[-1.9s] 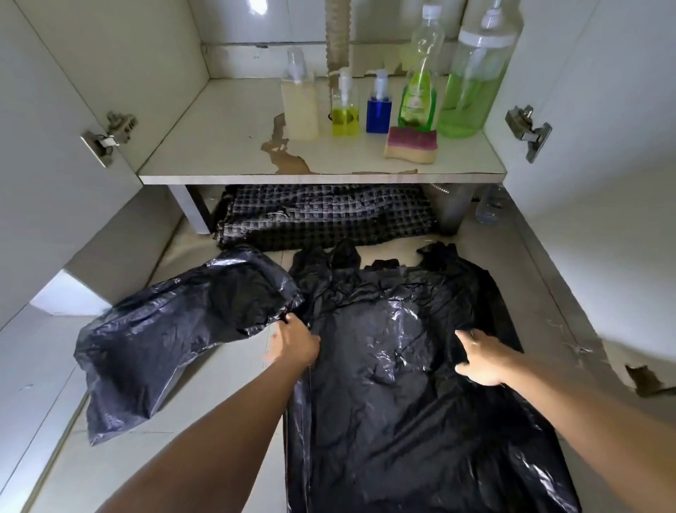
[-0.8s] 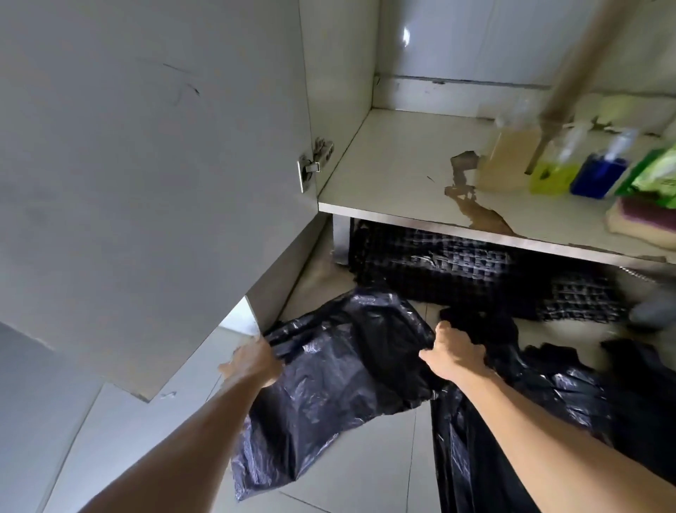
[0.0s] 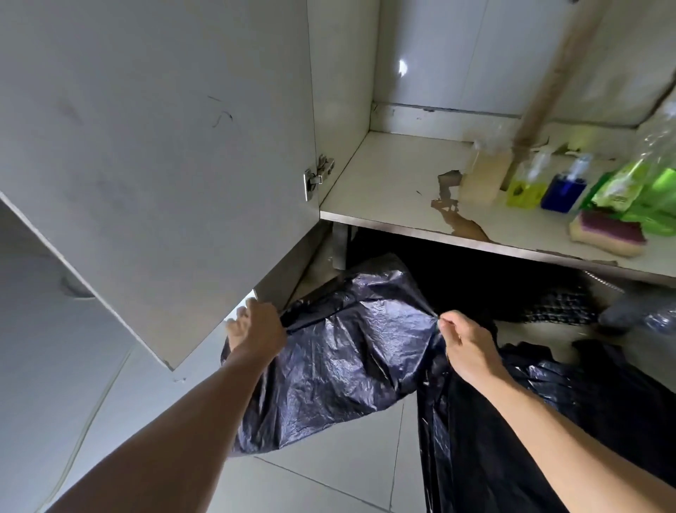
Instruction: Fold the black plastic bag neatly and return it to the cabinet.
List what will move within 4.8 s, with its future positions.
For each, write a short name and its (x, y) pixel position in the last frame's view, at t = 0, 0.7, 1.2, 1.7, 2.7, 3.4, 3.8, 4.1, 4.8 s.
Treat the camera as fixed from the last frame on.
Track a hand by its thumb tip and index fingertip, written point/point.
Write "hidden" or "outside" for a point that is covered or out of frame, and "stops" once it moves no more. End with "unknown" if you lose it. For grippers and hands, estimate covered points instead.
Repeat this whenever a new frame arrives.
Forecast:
crumpled black plastic bag: (333, 354) (379, 258) (336, 282) (384, 232) (578, 353) (517, 440) (521, 476) (525, 416) (525, 416)
left hand: (270, 324)/(269, 318) (324, 175)/(330, 147) (262, 144)/(263, 107) outside/(308, 2) (652, 470)/(648, 464) outside outside (508, 478)/(490, 455) (274, 362)/(262, 364)
right hand: (443, 320)/(439, 324) (501, 250)/(511, 228) (476, 223)/(474, 211) (553, 167)/(560, 139) outside outside unknown

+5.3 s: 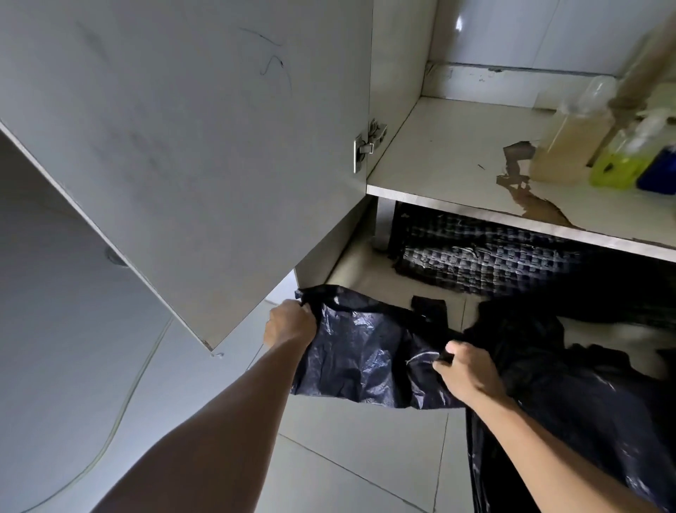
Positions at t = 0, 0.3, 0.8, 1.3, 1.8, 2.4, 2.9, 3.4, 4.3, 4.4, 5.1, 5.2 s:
large black plastic bag: (581, 455) (581, 455) (581, 455) (581, 455) (581, 455) (581, 455) (581, 455) (581, 455) (571, 488) (576, 490) (565, 484) (565, 484)
small black plastic bag: (372, 351) (447, 298) outside outside outside outside outside outside outside outside outside outside
left hand: (304, 306)/(297, 314) (362, 236)/(364, 247) outside/(645, 146) outside outside outside outside outside outside outside outside outside
right hand: (437, 358)/(448, 365) (536, 319)/(566, 327) outside outside unknown

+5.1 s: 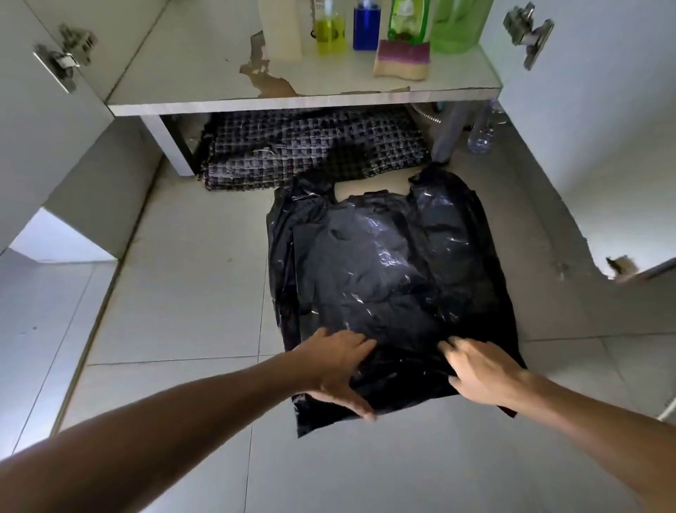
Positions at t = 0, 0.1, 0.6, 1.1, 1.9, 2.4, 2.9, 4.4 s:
large black plastic bag: (391, 301) (390, 300) (393, 292) (385, 253) (363, 266) (380, 244) (383, 241) (353, 328)
small black plastic bag: (370, 296) (372, 296) (368, 280) hidden hidden hidden hidden hidden
left hand: (376, 418)/(376, 343) (374, 439)/(386, 352) (393, 314)/(385, 335) (295, 254)/(324, 244) (340, 271)/(330, 245) (368, 248)/(338, 230) (369, 233)/(362, 229) (308, 287)/(263, 294)
right hand: (449, 375)/(447, 355) (448, 392)/(447, 362) (465, 349)/(474, 349) (430, 224)/(435, 222) (385, 238)/(382, 213) (409, 313)/(422, 331) (426, 261)/(420, 257) (419, 299)/(450, 310)

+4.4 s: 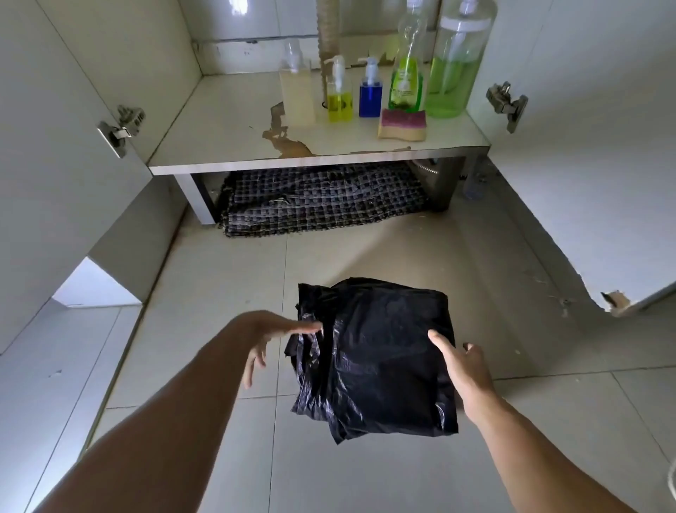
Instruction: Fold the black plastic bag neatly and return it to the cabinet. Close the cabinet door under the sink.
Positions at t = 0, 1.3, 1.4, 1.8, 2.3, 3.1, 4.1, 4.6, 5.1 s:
large black plastic bag: (378, 360) (252, 152) (229, 120) (198, 76) (218, 104) (223, 113) hidden hidden hidden
left hand: (328, 325)/(282, 333) (176, 99)/(179, 126) (144, 57)/(142, 97) (145, 51)/(94, 14) (192, 113)/(192, 80) (201, 136)/(194, 105) unknown
right hand: (433, 335)/(461, 346) (279, 122)/(288, 122) (264, 93)/(268, 90) (236, 71)/(241, 74) (244, 93)/(256, 84) (243, 132)/(253, 100) unknown

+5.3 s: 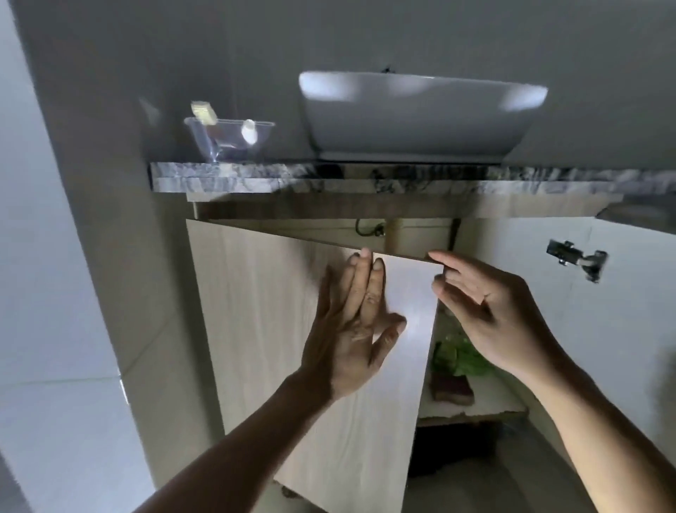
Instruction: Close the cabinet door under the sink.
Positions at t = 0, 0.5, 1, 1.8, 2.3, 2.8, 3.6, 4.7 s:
light wood cabinet door: (312, 370) (307, 347) (296, 332) (293, 327) stops
light wood cabinet door with chipped corner: (628, 328) (628, 328) (628, 328) (628, 328) (628, 328) outside (537, 371) (493, 319)
left hand: (399, 314)/(371, 258) (383, 282)/(385, 241) (379, 267)/(379, 229) (377, 272)/(375, 231) (640, 362)/(611, 302) outside (495, 350)/(477, 290) (414, 291)/(397, 234)
right hand: (434, 286)/(422, 251) (427, 250)/(439, 253) (411, 237)/(409, 263) (407, 245)/(410, 262) outside outside (495, 272)/(512, 242) (420, 254)/(444, 215)

